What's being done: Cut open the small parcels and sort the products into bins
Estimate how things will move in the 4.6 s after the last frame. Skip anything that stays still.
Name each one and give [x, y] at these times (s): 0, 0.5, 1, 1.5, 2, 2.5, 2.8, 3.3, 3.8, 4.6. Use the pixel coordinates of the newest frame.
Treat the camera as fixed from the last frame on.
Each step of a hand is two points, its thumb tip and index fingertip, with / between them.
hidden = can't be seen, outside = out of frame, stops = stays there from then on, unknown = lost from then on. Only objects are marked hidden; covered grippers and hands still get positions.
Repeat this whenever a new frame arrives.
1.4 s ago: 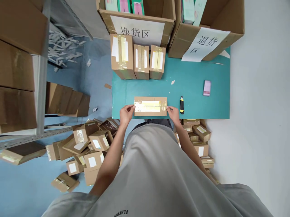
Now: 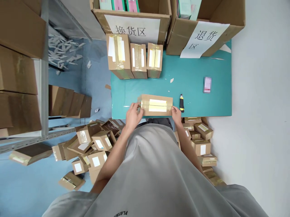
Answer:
long taped cardboard parcel: [155, 105] [136, 107] [131, 106] [153, 105] [152, 105] [153, 106] [152, 102] stops
large taped parcel with white label: [119, 55] [119, 55] [119, 55] [119, 55] [119, 55] [119, 55] [119, 55] [119, 55] [119, 56] [143, 57]
small parcel with two white strips: [139, 60] [139, 60] [139, 60] [139, 60] [139, 60] [139, 60] [139, 60] [139, 60] [139, 61] [158, 58]
small parcel with yellow-taped label: [155, 60] [155, 60] [155, 60] [155, 60] [155, 60] [155, 60] [155, 60] [155, 60] [154, 60] [172, 56]
right hand: [172, 107]/[170, 106] [132, 119]/[127, 112] [127, 120]/[124, 111] [164, 107]/[165, 105] [166, 115]/[166, 114] [170, 97]/[166, 100] [168, 103]/[168, 101] [163, 89]/[166, 88] [155, 68]/[161, 67] [177, 101]/[182, 101]

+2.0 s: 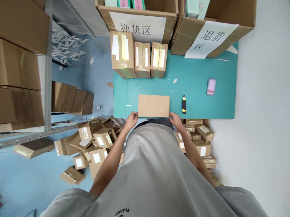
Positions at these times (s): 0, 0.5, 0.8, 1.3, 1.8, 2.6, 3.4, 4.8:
long taped cardboard parcel: [154, 106] [155, 107] [154, 103] [154, 105] [154, 105] [154, 105] [163, 104] [164, 105]
black and yellow utility knife: [184, 105] [184, 105] [184, 105] [184, 105] [184, 105] [184, 101] [167, 103] [157, 106]
large taped parcel with white label: [123, 54] [123, 54] [123, 54] [123, 54] [123, 55] [146, 56] stops
small parcel with two white strips: [142, 59] [142, 59] [142, 59] [142, 59] [142, 60] [163, 58] stops
small parcel with yellow-taped label: [159, 59] [159, 59] [159, 59] [159, 59] [158, 60] [177, 57] stops
left hand: [138, 116]/[138, 114] [136, 92]/[139, 97] [140, 102]/[139, 100] [124, 82]/[117, 81] [122, 64]/[115, 62] [139, 91]/[133, 87] [158, 111]/[153, 99] [156, 112]/[152, 100]
right hand: [168, 116]/[167, 115] [172, 98]/[168, 101] [171, 104]/[170, 102] [166, 90]/[169, 89] [158, 68]/[164, 67] [180, 102]/[184, 102] [166, 104]/[167, 102] [160, 107]/[160, 106]

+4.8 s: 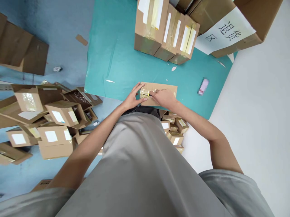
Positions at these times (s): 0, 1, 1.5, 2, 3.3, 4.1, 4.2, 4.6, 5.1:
long taped cardboard parcel: [158, 95] [158, 95] [158, 95] [158, 95] [163, 95] [164, 96] [165, 97] [164, 98] [164, 99]
black and yellow utility knife: [151, 94] [162, 97] [152, 95] [172, 98] [186, 96] [157, 106] [156, 106] [154, 107] [156, 114]
left hand: [147, 100]/[145, 84] [146, 99]/[144, 83] [146, 99]/[144, 83] [146, 99]/[144, 83] [148, 92]/[149, 83] [156, 93]/[152, 88] stops
right hand: [153, 96]/[152, 94] [161, 99]/[160, 96] [154, 96]/[151, 95] [171, 99]/[168, 99] [177, 96]/[179, 100] [155, 109]/[156, 100] [154, 109]/[155, 101] [154, 112]/[154, 103] [156, 117]/[155, 110]

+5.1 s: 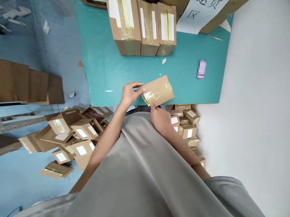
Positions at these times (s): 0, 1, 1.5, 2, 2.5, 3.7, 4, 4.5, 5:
black and yellow utility knife: [150, 107] [162, 103] [168, 100] [168, 98] [168, 107] [177, 90] [149, 93] [147, 90] [162, 91]
left hand: [147, 89]/[144, 85] [155, 85]/[154, 83] [164, 96]/[167, 92] [166, 97]/[168, 92] [164, 96]/[166, 92] [144, 95]/[139, 85] [143, 96]/[141, 85] [144, 96]/[142, 85] [143, 93]/[140, 84]

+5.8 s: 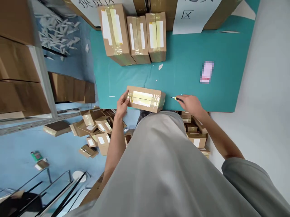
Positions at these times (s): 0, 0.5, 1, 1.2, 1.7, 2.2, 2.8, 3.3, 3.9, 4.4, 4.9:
long taped cardboard parcel: [146, 99] [143, 96] [172, 89] [171, 91] [171, 90] [170, 90] [171, 91] [163, 92] [164, 93] [163, 95] [158, 94]
black and yellow utility knife: [179, 99] [161, 98] [179, 82] [180, 82] [143, 101] [132, 94] [151, 99] [185, 94] [195, 96] [187, 98] [198, 100]
right hand: [177, 101]/[176, 101] [158, 94]/[164, 96] [180, 81]/[187, 84] [183, 82]/[188, 83] [165, 102]/[163, 97] [160, 101]/[163, 95] [169, 103]/[171, 100] [182, 97]/[180, 96] [182, 101]/[182, 95] [181, 102]/[182, 96] [188, 100]/[191, 93]

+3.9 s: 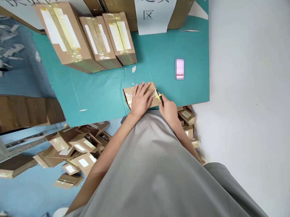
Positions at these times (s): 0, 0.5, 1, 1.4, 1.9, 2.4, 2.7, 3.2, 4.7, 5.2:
long taped cardboard parcel: [141, 96] [141, 98] [135, 99] [123, 104] [131, 98] [139, 99] [139, 100] [140, 102] [137, 98] [138, 98]
black and yellow utility knife: [160, 98] [154, 101] [167, 100] [158, 94] [135, 107] [135, 107] [135, 107] hidden hidden hidden
left hand: [156, 96]/[156, 90] [156, 97]/[156, 91] [145, 99]/[145, 91] [104, 109]/[104, 100] [111, 108]/[111, 105] [121, 102]/[121, 104] [123, 100]/[122, 108] [130, 113]/[124, 103] [130, 114]/[116, 107] [135, 100]/[137, 93]
right hand: [161, 101]/[161, 95] [160, 102]/[161, 96] [167, 99]/[169, 92] [160, 94]/[163, 91] [147, 95]/[147, 93] [152, 93]/[155, 100] [152, 94]/[155, 100] [150, 98]/[154, 85] [154, 97]/[156, 89] [153, 98]/[154, 90]

